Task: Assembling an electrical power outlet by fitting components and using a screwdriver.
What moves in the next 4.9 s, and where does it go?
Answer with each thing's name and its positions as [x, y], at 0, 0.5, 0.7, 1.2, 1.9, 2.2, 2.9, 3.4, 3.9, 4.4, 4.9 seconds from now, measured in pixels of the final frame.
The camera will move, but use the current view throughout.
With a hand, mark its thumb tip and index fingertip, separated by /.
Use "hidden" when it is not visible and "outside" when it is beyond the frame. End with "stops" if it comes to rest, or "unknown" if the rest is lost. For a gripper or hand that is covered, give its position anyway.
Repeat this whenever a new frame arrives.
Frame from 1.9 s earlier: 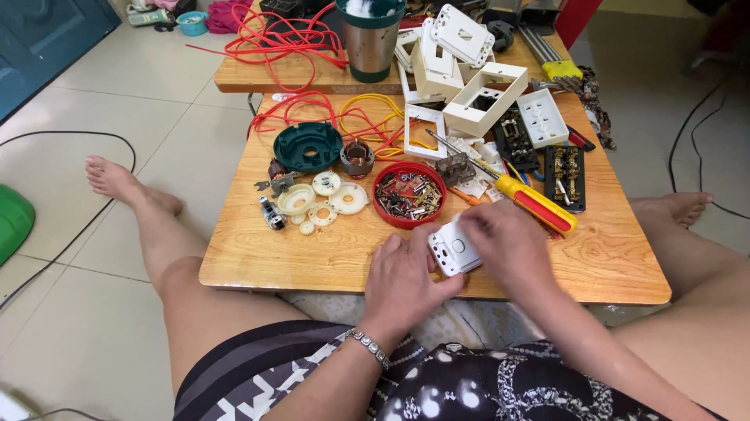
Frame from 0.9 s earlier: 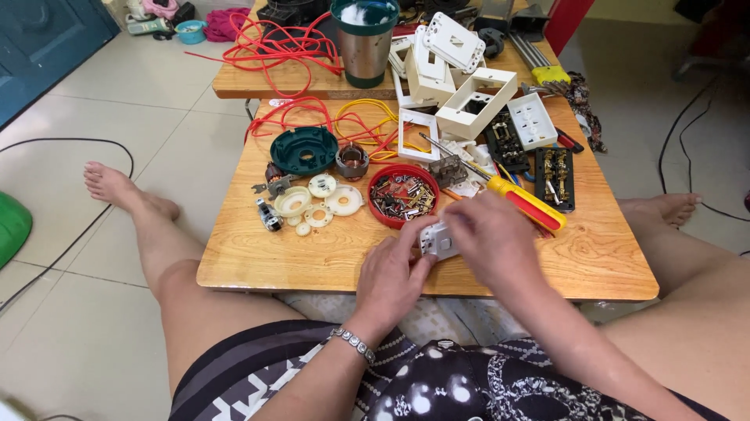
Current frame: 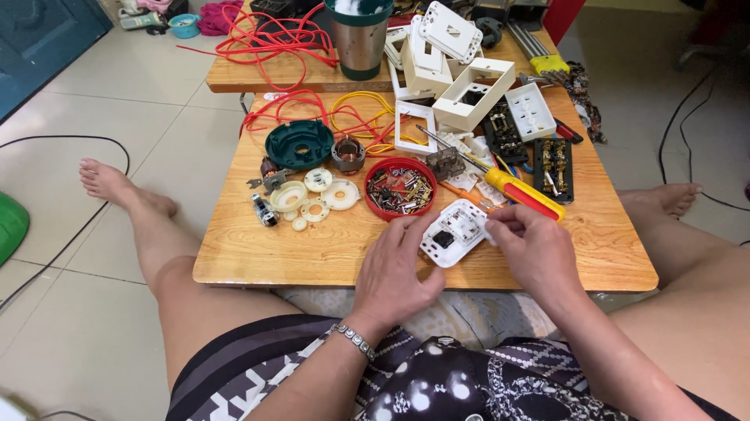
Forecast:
small white cleaning wipe: [487, 233] [468, 254] [463, 255] [468, 251] [460, 256] [463, 254] [462, 255] [472, 256] [483, 244] [493, 220] [481, 214]
left hand: [435, 273]/[433, 213] [459, 279]/[430, 220] [462, 277]/[428, 221] [462, 274]/[426, 220] [459, 277]/[425, 222] [463, 276]/[427, 223] [459, 276]/[426, 223] [457, 269]/[432, 225] [436, 236]/[434, 227] [443, 231]/[449, 218] [447, 232]/[443, 207]
right hand: [490, 232]/[488, 223] [467, 266]/[468, 252] [468, 255]/[467, 251] [478, 251]/[474, 254] [462, 264]/[464, 260] [469, 252]/[470, 248] [466, 250]/[473, 251] [476, 247]/[483, 240] [487, 243]/[489, 224] [498, 224]/[495, 207] [483, 211]/[488, 208]

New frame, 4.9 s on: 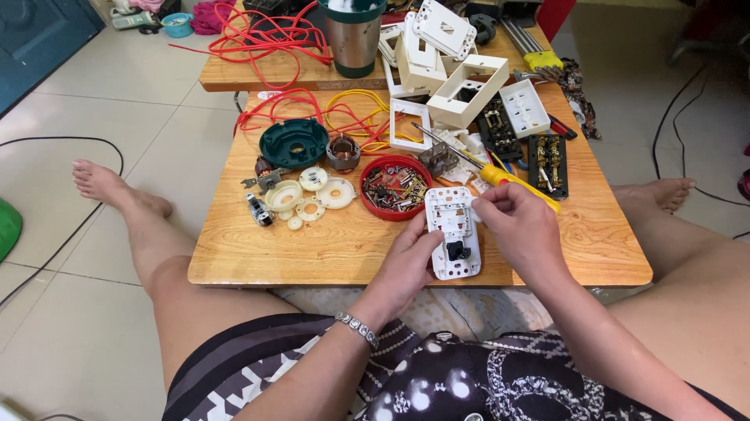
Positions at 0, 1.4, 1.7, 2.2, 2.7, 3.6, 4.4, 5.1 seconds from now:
white outlet plate with black module: [452, 233] [440, 221] [442, 222] [441, 221] [438, 222] [430, 220] [434, 219] [440, 227]
small white cleaning wipe: [476, 210] [455, 252] [436, 241] [441, 241] [447, 242] [459, 253] [464, 245] [459, 219]
left hand: [442, 229]/[438, 204] [416, 216]/[417, 201] [416, 212]/[420, 197] [413, 213]/[420, 196] [423, 220]/[420, 201] [424, 221]/[415, 200] [423, 221]/[420, 202] [426, 215]/[433, 205]
right hand: [477, 208]/[482, 204] [461, 254]/[460, 248] [438, 245]/[435, 237] [442, 246]/[436, 241] [457, 253]/[452, 245] [457, 259]/[461, 253] [467, 254]/[467, 249] [461, 224]/[464, 224]

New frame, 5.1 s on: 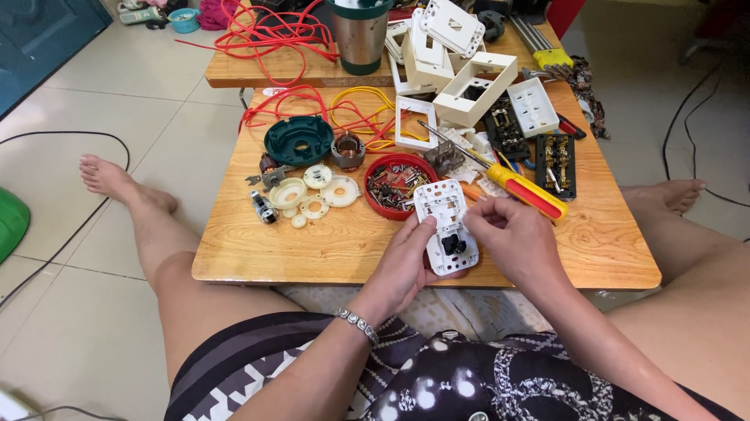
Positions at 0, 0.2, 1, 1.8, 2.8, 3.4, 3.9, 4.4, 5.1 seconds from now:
small white cleaning wipe: [465, 220] [468, 215] [472, 206] [483, 214] [483, 211] [483, 223] [439, 202] [435, 197] [472, 204]
left hand: [432, 215]/[439, 205] [432, 219]/[438, 209] [440, 220]/[442, 208] [442, 220]/[444, 208] [437, 220]/[441, 209] [436, 221]/[438, 206] [444, 227]/[438, 202] stops
right hand: [468, 225]/[470, 224] [476, 213]/[474, 211] [480, 210]/[483, 200] [477, 223]/[481, 209] [482, 221]/[476, 207] [478, 233]/[475, 220] [439, 208]/[436, 196] [434, 204]/[432, 192] [476, 209]/[467, 200]

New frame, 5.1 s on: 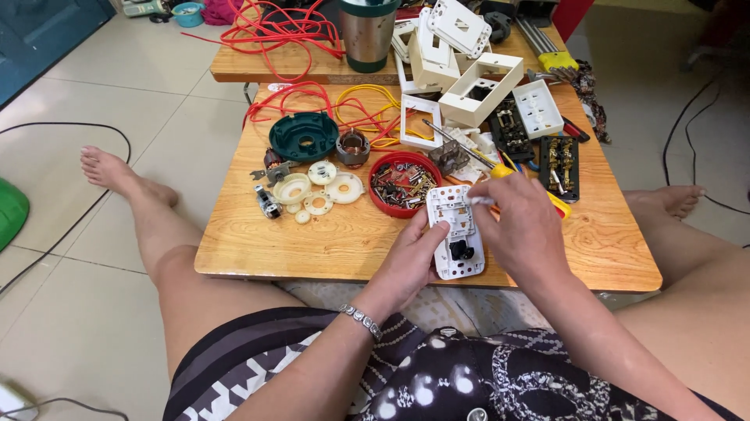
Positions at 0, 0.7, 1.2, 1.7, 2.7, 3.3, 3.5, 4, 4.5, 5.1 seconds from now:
small white cleaning wipe: [478, 201] [485, 203] [488, 206] [489, 200] [490, 205] [489, 212] [487, 231] [471, 210] [466, 211] [461, 215]
left hand: [446, 222]/[438, 199] [444, 220]/[438, 199] [445, 222]/[437, 200] [444, 221]/[437, 199] [446, 222]/[439, 200] [446, 223]/[438, 199] [445, 221]/[439, 199] [436, 208]/[438, 202] [433, 214]/[436, 205] [442, 210]/[443, 198]
right hand: [482, 206]/[473, 197] [485, 211]/[483, 205] [485, 210]/[483, 200] [482, 208]/[484, 200] [484, 212]/[483, 198] [483, 221]/[479, 212] [481, 241]/[479, 232] [467, 220]/[467, 212] [461, 217]/[464, 208] [463, 225]/[461, 210]

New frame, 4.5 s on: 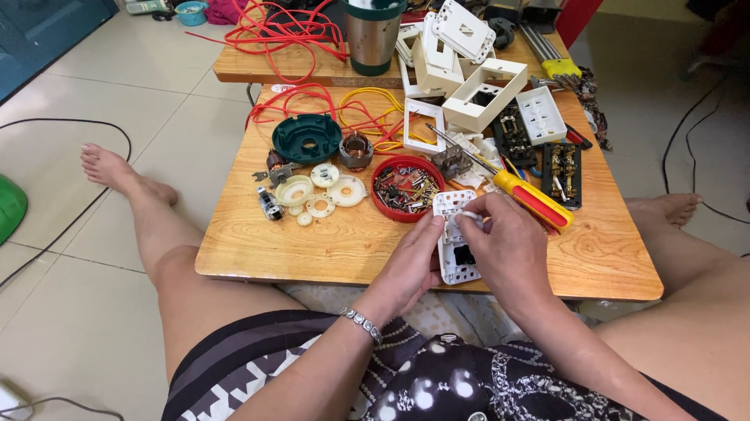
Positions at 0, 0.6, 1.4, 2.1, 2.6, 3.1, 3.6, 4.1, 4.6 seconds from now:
small white cleaning wipe: [468, 216] [462, 220] [457, 233] [473, 226] [467, 228] [447, 225] [454, 211] [445, 226] [456, 208]
left hand: [434, 219]/[437, 209] [443, 215]/[444, 202] [436, 218]/[439, 207] [442, 220]/[445, 207] [430, 215]/[439, 207] [420, 210]/[442, 213] [432, 220]/[437, 202] [427, 218]/[440, 208] [452, 237]/[440, 201]
right hand: [462, 221]/[465, 213] [464, 230]/[462, 215] [460, 239]/[454, 230] [474, 229]/[472, 226] [457, 232]/[459, 236] [440, 234]/[439, 226] [441, 216]/[454, 217] [440, 233]/[447, 228] [447, 214]/[445, 201]

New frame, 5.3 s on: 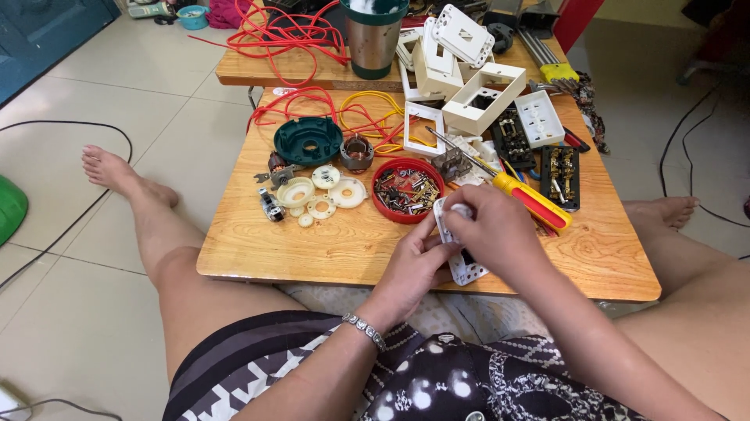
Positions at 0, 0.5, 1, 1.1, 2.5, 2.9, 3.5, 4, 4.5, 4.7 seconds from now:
small white cleaning wipe: [461, 210] [458, 205] [457, 205] [454, 207] [454, 204] [456, 204] [457, 202] [466, 223] [459, 245] [459, 235]
left hand: [455, 248]/[440, 205] [457, 247]/[441, 202] [454, 247]/[439, 204] [455, 246]/[439, 204] [456, 246]/[440, 202] [458, 250]/[444, 201] [454, 247]/[441, 200] [432, 220]/[435, 202] stops
right hand: [450, 222]/[448, 215] [452, 218]/[452, 206] [448, 216]/[452, 206] [446, 218]/[447, 209] [455, 214]/[457, 210] [456, 217]/[459, 216] [453, 210]/[456, 211] [464, 235]/[466, 225] [461, 252]/[455, 241] [461, 245]/[453, 232]

